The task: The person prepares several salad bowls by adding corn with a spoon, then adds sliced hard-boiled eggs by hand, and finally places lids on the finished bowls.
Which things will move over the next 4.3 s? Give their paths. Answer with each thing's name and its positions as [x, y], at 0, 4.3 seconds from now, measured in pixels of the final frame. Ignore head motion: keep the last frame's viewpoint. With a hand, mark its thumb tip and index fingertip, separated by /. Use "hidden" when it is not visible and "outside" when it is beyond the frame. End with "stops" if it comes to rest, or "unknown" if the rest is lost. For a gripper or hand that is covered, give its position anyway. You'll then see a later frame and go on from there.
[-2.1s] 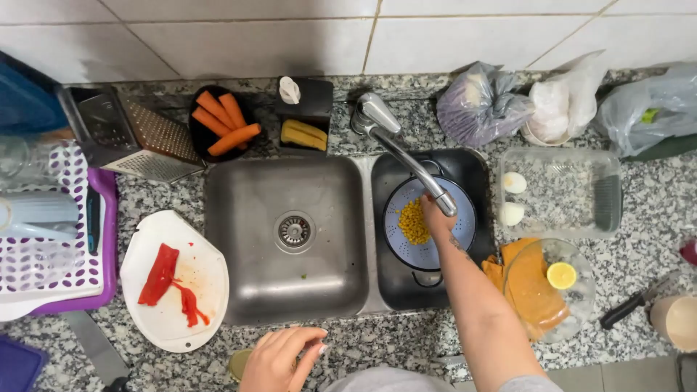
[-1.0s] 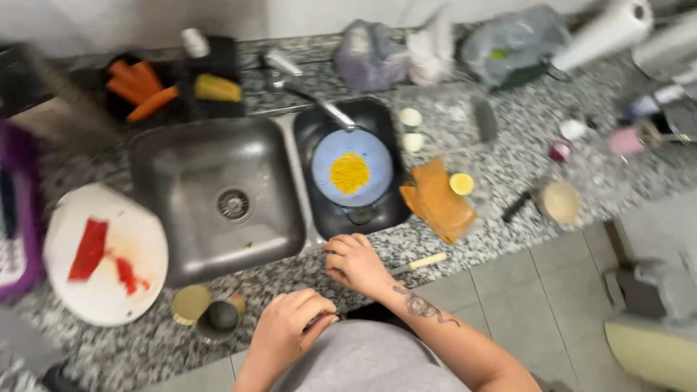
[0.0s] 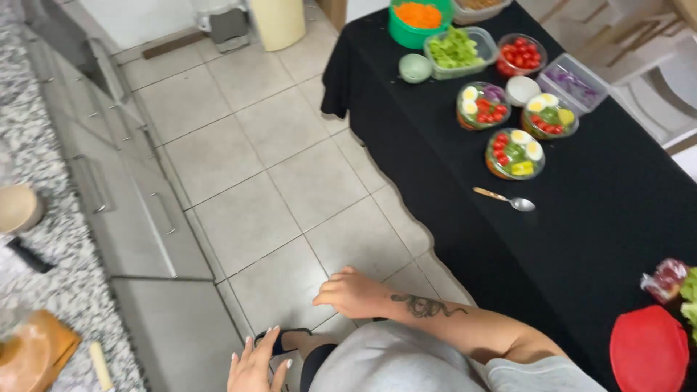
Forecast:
left hand: [284, 359]/[276, 327] [312, 191]/[288, 194]
right hand: [337, 295]/[319, 306] outside

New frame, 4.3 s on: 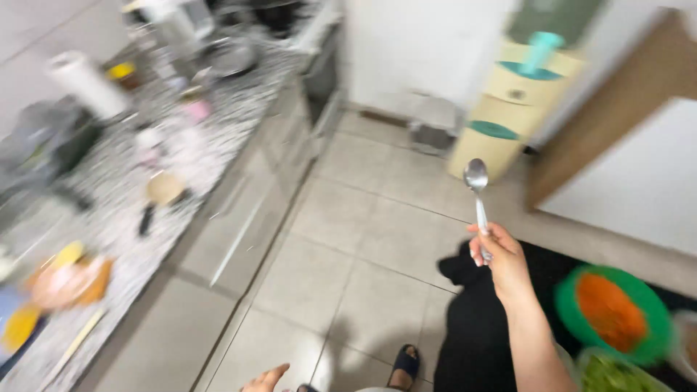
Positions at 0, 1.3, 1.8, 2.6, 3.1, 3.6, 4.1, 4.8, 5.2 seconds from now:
all-metal spoon: [479, 201] outside outside outside outside [5, 314] [6, 335] [27, 329] [8, 335]
left hand: [302, 389]/[288, 362] outside outside outside outside outside outside outside outside
right hand: [482, 231]/[470, 231] outside outside outside outside [19, 319]/[19, 316] [18, 332]/[18, 332] [41, 325]/[37, 330] [19, 329]/[19, 332]

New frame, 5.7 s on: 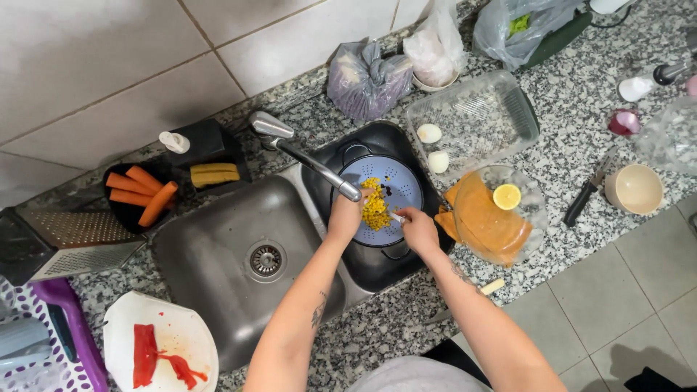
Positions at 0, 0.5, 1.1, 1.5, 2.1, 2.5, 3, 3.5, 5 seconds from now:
all-metal spoon: [391, 215] [413, 222] outside outside outside outside outside outside [391, 195]
spoonful of corn kernels: [376, 205] [392, 205] outside outside outside outside outside outside hidden
left hand: [363, 198]/[372, 189] [359, 193]/[378, 186] [575, 328]/[594, 335] outside outside outside outside outside [360, 323]/[365, 315]
right hand: [404, 223]/[395, 216] [422, 234]/[416, 221] outside outside outside outside outside outside [407, 211]/[402, 206]

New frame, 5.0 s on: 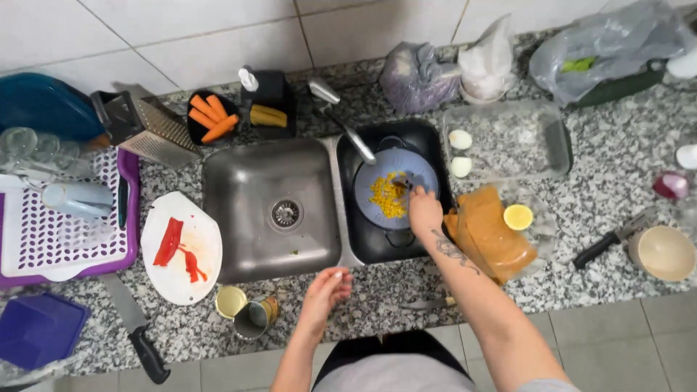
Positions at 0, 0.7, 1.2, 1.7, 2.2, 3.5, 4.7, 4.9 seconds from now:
all-metal spoon: [407, 185] [404, 208] [403, 211] [410, 211] [498, 320] outside outside outside
spoonful of corn kernels: hidden hidden [393, 201] [394, 191] [486, 288] outside outside outside
left hand: [340, 273]/[348, 272] [380, 201]/[381, 190] [391, 190]/[396, 192] [376, 171]/[381, 173] [480, 254]/[499, 268] outside outside outside
right hand: [418, 203]/[415, 198] [413, 226]/[410, 217] [415, 220]/[408, 214] [419, 223]/[414, 211] [501, 349]/[505, 330] outside outside outside

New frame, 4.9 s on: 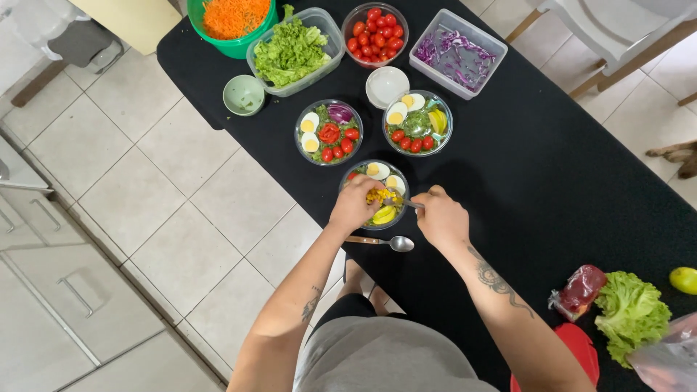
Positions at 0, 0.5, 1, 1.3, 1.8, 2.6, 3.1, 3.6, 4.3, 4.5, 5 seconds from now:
all-metal spoon: [405, 201] [407, 200] [413, 200] [426, 202] [451, 215] [452, 218] [451, 217] [452, 219] [447, 179] [443, 126] [425, 125]
left hand: [378, 202]/[383, 189] [371, 194]/[376, 187] [374, 194]/[378, 190] [377, 202]/[380, 194] [386, 199]/[386, 197] [380, 211]/[379, 209] [373, 195]/[377, 188] [370, 190]/[374, 187] [375, 180]/[375, 178] [373, 183]/[374, 182] [350, 198]/[352, 195]
right hand: [423, 209]/[415, 204] [427, 209]/[419, 203] [432, 210]/[424, 203] [447, 213]/[438, 205] [472, 230]/[465, 221] [472, 235]/[465, 223] [470, 235]/[463, 223] [471, 236]/[464, 224] [464, 196]/[461, 184] [456, 150]/[452, 135] [444, 155]/[435, 135]

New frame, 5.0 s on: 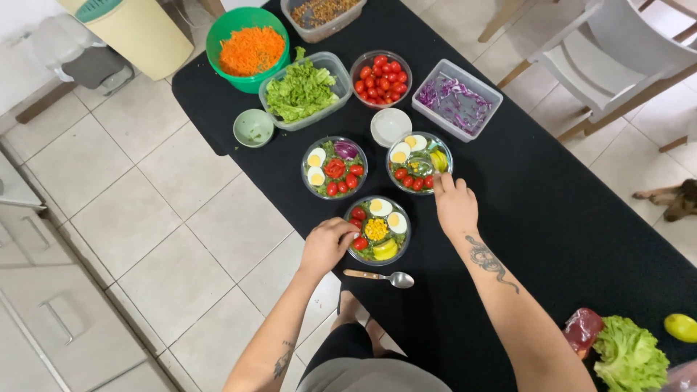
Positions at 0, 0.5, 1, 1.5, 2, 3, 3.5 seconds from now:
all-metal spoon: [429, 168] [443, 245] [480, 301] [472, 293] [465, 286] stops
left hand: [355, 235]/[358, 232] [322, 329]/[322, 326] [389, 203]/[387, 205] [411, 134]/[412, 133] [408, 128]/[409, 132] [408, 131]/[407, 135] [411, 133]/[409, 133]
right hand: [446, 197]/[438, 178] [453, 275]/[452, 256] [491, 334]/[492, 312] unknown

